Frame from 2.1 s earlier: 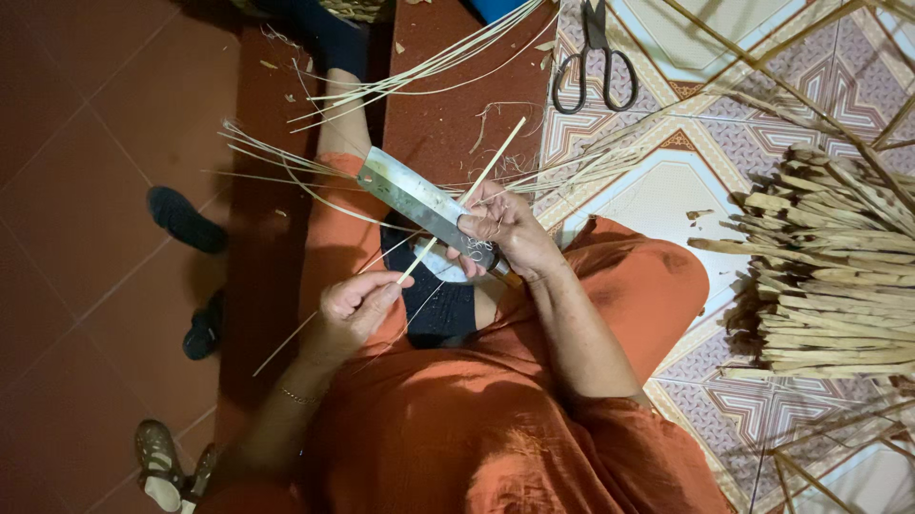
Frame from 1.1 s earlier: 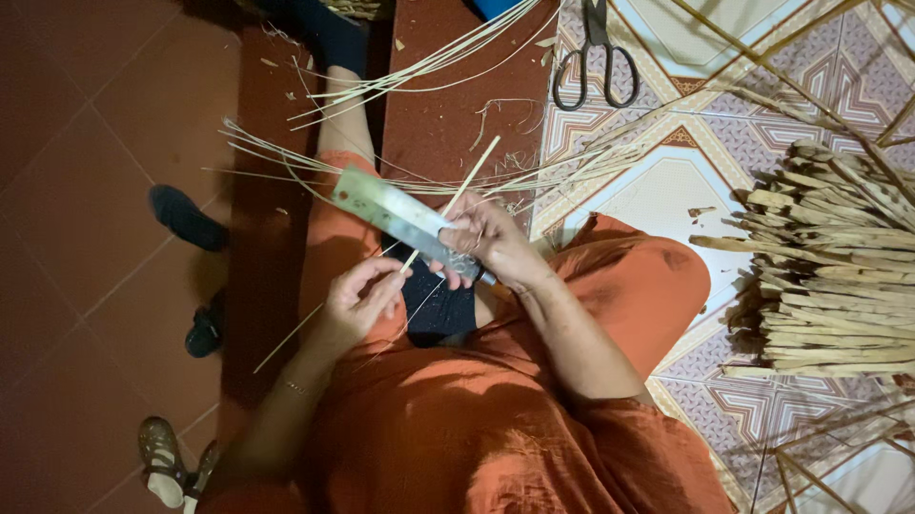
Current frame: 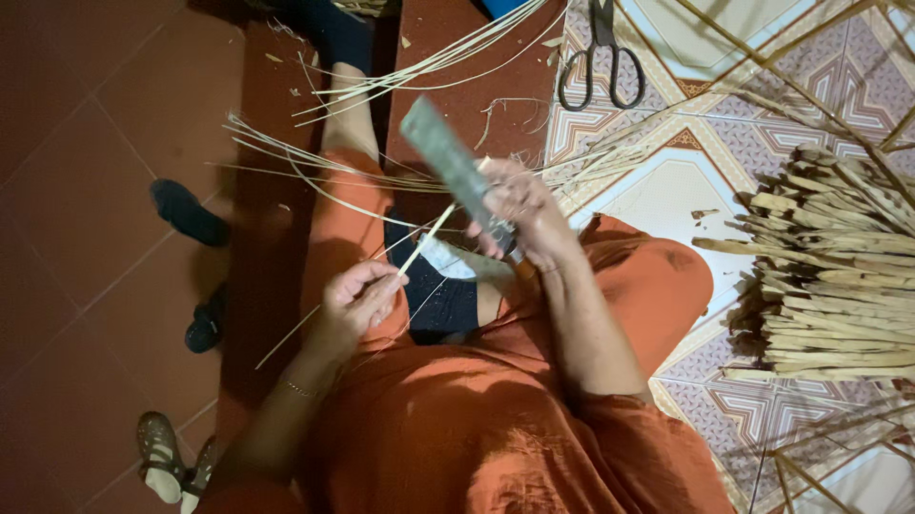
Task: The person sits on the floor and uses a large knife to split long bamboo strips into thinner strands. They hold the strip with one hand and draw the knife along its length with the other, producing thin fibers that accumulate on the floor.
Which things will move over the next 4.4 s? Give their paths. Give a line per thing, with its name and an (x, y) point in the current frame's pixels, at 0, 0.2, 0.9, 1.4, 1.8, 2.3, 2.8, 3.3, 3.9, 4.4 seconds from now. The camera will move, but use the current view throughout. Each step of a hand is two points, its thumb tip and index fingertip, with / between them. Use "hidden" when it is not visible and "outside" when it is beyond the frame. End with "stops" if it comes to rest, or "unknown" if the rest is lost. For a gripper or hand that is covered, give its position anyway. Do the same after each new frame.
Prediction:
large steel cleaver knife: (469, 188) (411, 237) (462, 191) (425, 227) (448, 205) (472, 179) (431, 217) (610, 127) (425, 223) (414, 231)
long thin bamboo strip: (437, 224) (447, 210) (438, 218) (445, 213) (445, 225) (444, 235) (452, 198) (447, 238) (480, 169) (484, 168)
left hand: (395, 282)/(402, 287) (401, 273)/(409, 273) (399, 283)/(401, 278) (395, 272)/(400, 262) (396, 283)/(399, 273) (386, 295)/(390, 288) (408, 255)/(417, 246) (364, 296)/(372, 294) (412, 260)/(418, 254) (409, 264)/(418, 256)
right hand: (485, 199)/(477, 177) (440, 235)/(435, 230) (480, 203)/(470, 184) (446, 226)/(441, 219) (465, 216)/(461, 206) (501, 182)/(498, 175) (463, 216)/(450, 197) (611, 140)/(605, 109) (447, 226)/(441, 221) (442, 238)/(434, 245)

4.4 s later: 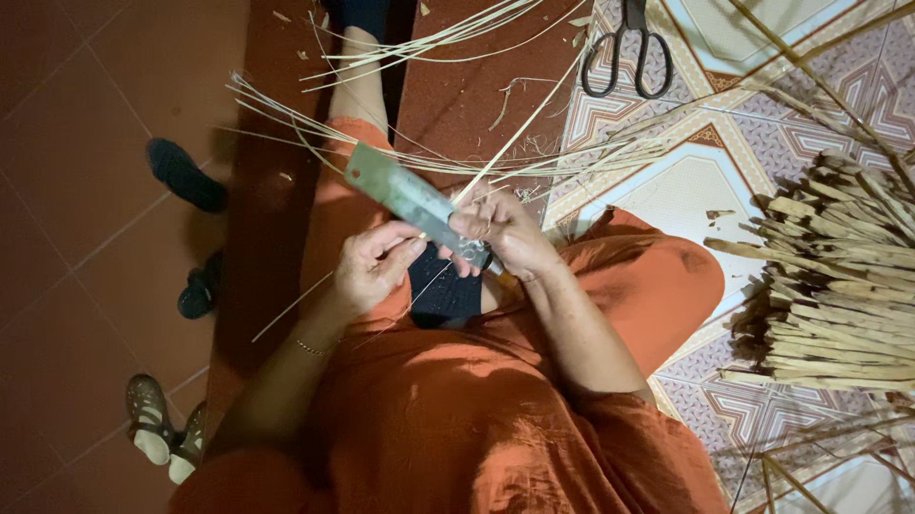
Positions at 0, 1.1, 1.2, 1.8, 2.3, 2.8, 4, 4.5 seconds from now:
large steel cleaver knife: (426, 211) (584, 130) (559, 131) (469, 174) (409, 242) (414, 230) (476, 173) (432, 209)
long thin bamboo strip: (503, 150) (515, 158) (534, 145) (493, 171) (493, 154) (494, 147) (464, 197) (506, 145)
left hand: (417, 245)/(428, 238) (345, 274)/(345, 264) (360, 267)/(362, 257) (390, 270)/(400, 266) (401, 253)/(407, 255) (407, 259)/(413, 253) (340, 310)/(355, 306) (408, 246)/(416, 235)
right hand: (455, 220)/(446, 228) (589, 122)/(592, 122) (567, 135)/(564, 120) (492, 185)/(497, 181) (430, 246)/(421, 255) (438, 231)/(438, 227) (495, 181)/(495, 172) (449, 211)/(454, 200)

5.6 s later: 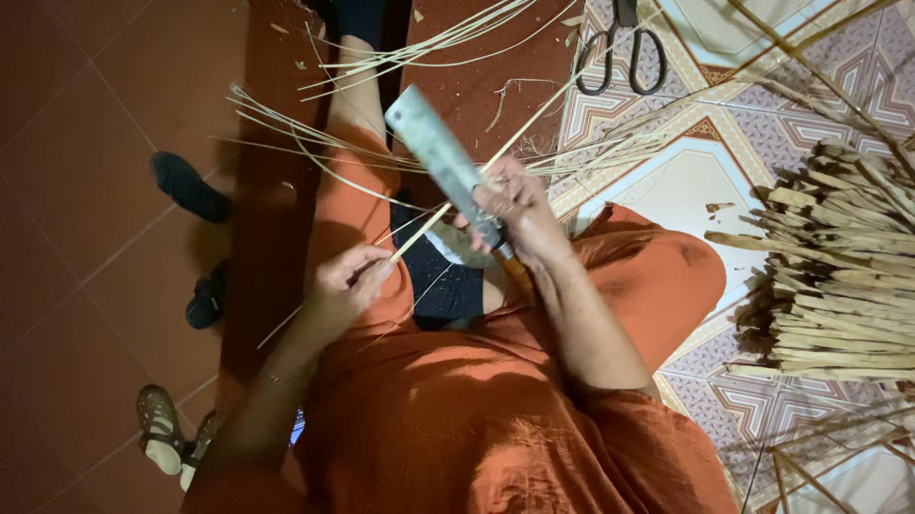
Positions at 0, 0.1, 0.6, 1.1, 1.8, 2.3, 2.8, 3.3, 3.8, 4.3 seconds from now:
large steel cleaver knife: (460, 186) (441, 204) (446, 200) (485, 166) (449, 192) (474, 176) (487, 167) (443, 201) (477, 171) (535, 149)
long thin bamboo strip: (508, 146) (507, 142) (504, 148) (499, 165) (510, 153) (488, 181) (478, 193) (487, 168) (464, 204) (427, 186)
left hand: (388, 268)/(393, 262) (398, 257)/(402, 251) (394, 262)/(400, 268) (373, 284)/(377, 287) (404, 257)/(408, 263) (383, 282)/(387, 289) (387, 274)/(390, 269) (411, 244)/(421, 241) (389, 271)/(395, 274) (380, 256)/(386, 257)
right hand: (475, 191)/(476, 186) (456, 204)/(458, 201) (461, 204)/(462, 197) (500, 172)/(503, 165) (470, 201)/(469, 184) (493, 186)/(494, 175) (502, 177)/(504, 172) (461, 205)/(462, 196) (498, 182)/(501, 171) (544, 153)/(537, 149)

